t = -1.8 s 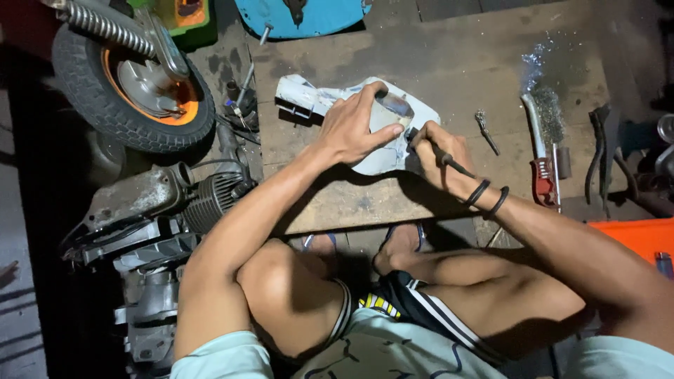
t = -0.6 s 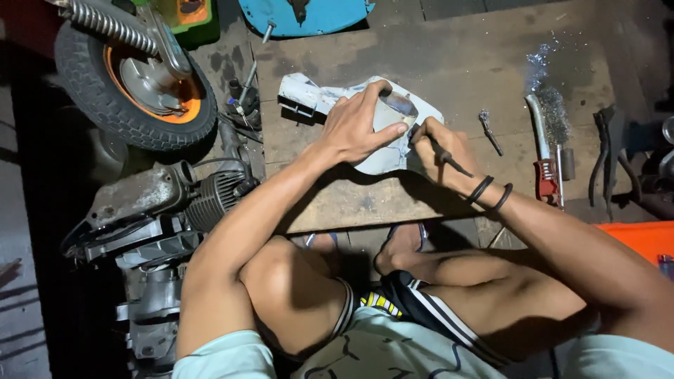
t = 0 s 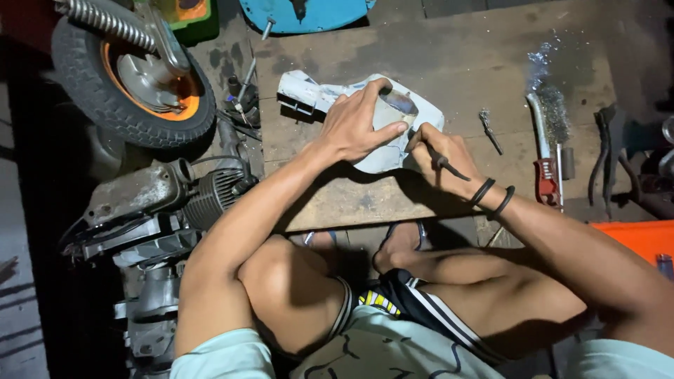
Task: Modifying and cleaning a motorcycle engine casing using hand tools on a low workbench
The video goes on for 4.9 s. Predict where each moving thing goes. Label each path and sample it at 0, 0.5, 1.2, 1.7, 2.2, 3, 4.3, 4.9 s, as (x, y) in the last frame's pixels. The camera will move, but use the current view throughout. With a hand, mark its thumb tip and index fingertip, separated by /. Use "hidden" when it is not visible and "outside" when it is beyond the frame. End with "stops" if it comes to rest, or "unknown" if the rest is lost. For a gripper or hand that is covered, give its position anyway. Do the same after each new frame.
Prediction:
dark metal file scraper: (438, 159) (450, 154) (460, 150) (452, 147) (460, 146) (464, 138) (463, 139) (460, 149)
right hand: (419, 145)/(414, 149) (429, 141)/(417, 143) (427, 144)/(417, 145) (424, 141)/(415, 143) (430, 142)/(421, 143) (430, 140)/(420, 141) (437, 140)/(428, 143) (425, 139)/(420, 138)

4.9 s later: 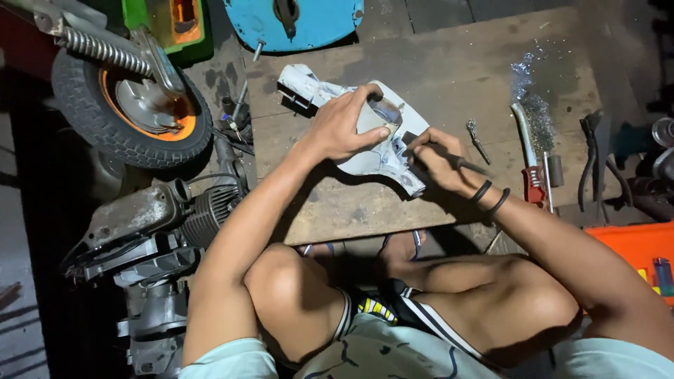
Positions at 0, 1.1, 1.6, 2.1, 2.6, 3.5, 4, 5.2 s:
dark metal file scraper: (449, 157) (432, 170) (430, 169) (437, 163) (432, 166) (434, 162) (432, 160) (424, 168)
right hand: (414, 148)/(409, 147) (404, 159)/(405, 155) (403, 155)/(406, 153) (406, 155)/(408, 153) (404, 152)/(406, 150) (403, 150)/(404, 151) (404, 150)/(405, 150) (401, 160)/(401, 159)

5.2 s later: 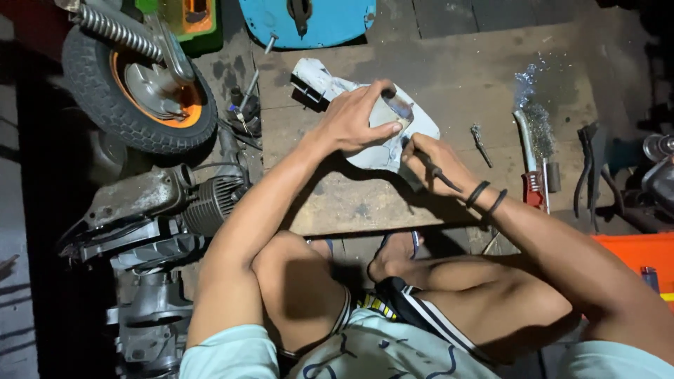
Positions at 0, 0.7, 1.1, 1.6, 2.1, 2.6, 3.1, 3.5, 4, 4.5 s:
dark metal file scraper: (432, 167) (461, 137) (446, 166) (440, 161) (440, 162) (434, 164) (437, 166) (431, 161) (434, 165) (437, 169)
left hand: (394, 127)/(387, 91) (390, 122)/(380, 76) (392, 120)/(382, 76) (395, 125)/(381, 81) (395, 125)/(381, 80) (395, 126)/(383, 81) (396, 126)/(385, 84) stops
right hand: (410, 158)/(409, 158) (483, 131)/(457, 113) (425, 147)/(422, 135) (417, 144)/(417, 133) (417, 144)/(418, 132) (414, 142)/(418, 133) (417, 149)/(420, 138) (415, 145)/(421, 134) (416, 147)/(424, 137) (414, 143)/(426, 137)

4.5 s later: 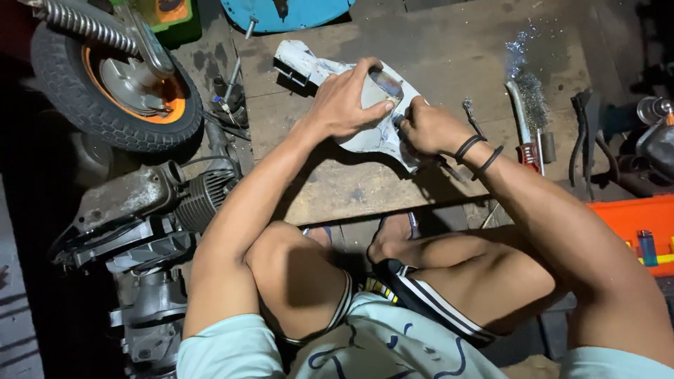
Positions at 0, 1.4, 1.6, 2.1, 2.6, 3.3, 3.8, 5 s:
dark metal file scraper: (431, 148) (458, 136) (460, 134) (457, 117) (436, 129) stops
right hand: (405, 124)/(418, 116) (434, 109)/(440, 122) (425, 122)/(452, 137) (427, 108)/(429, 97) (416, 114)/(424, 101) (412, 114)/(419, 104) (411, 115)/(424, 105) (411, 113)/(427, 105)

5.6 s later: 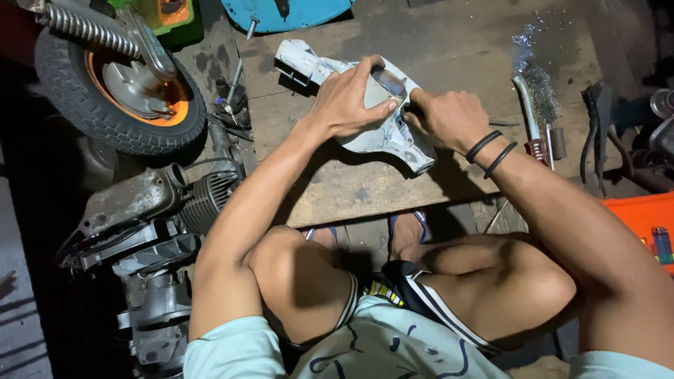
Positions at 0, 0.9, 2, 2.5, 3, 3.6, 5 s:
white metal casing: (366, 104) (367, 103) (364, 111) (361, 118) (359, 116) (355, 110) (347, 111)
dark metal file scraper: (437, 125) (468, 111) (481, 94) (486, 103) (488, 109) (489, 103) (432, 96)
left hand: (392, 105)/(377, 63) (385, 109)/(374, 64) (363, 144)/(354, 89) (351, 165)/(342, 106) (350, 162)/(344, 105) (302, 103)/(288, 84) (301, 101)/(295, 90)
right hand: (409, 115)/(425, 104) (436, 90)/(459, 112) (461, 83)/(465, 69) (471, 98)/(471, 82) (460, 95)/(469, 101) (464, 101)/(470, 94) (453, 90)/(453, 78)

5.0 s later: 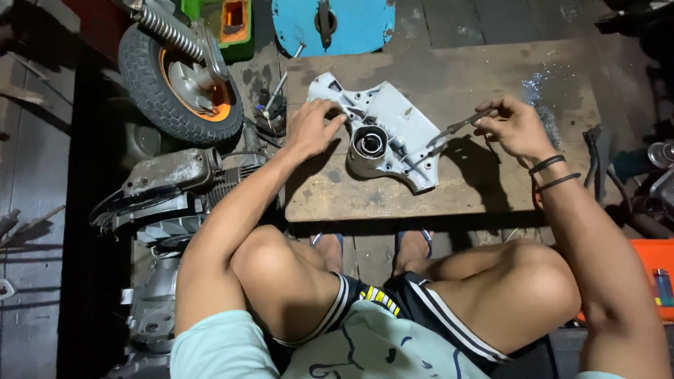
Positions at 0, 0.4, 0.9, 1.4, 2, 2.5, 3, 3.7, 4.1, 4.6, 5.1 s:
dark metal file scraper: (459, 126) (510, 73) (505, 87) (473, 113) (477, 105) (471, 89) (467, 100) (446, 113) (438, 116) (432, 122) (410, 130)
left hand: (341, 117)/(337, 109) (377, 158)/(377, 119) (377, 157)/(378, 116) (377, 159)/(380, 112) (375, 162)/(361, 121) (383, 162)/(364, 112) (381, 153)/(368, 103) (391, 110)/(368, 55) (388, 112)/(372, 73) (389, 114)/(371, 79) (388, 135)/(376, 89)
right hand: (479, 123)/(480, 113) (493, 68)/(482, 80) (463, 86)/(452, 88) (444, 112)/(439, 109) (454, 108)/(454, 108) (445, 116)/(444, 125) (441, 119)/(446, 135) (429, 139)/(419, 146) (422, 147)/(417, 150) (411, 153)/(412, 154) (408, 159)/(415, 165)

